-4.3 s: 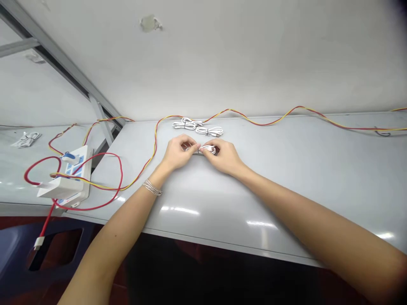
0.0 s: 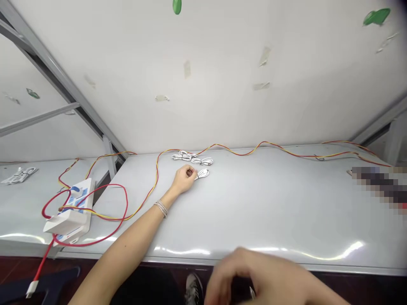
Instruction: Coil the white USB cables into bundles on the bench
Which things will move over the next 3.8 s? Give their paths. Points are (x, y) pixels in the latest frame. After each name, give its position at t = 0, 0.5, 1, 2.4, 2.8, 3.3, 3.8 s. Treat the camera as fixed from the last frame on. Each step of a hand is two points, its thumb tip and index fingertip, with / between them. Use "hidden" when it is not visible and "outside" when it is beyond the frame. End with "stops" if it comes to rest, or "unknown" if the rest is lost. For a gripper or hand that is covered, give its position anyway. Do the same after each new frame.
right hand: (214, 283)/(203, 275) (202, 169)/(203, 167) (203, 170)/(204, 170) (205, 173)/(204, 168) (206, 173)/(205, 169) (206, 173)/(204, 169) (202, 169)/(203, 165)

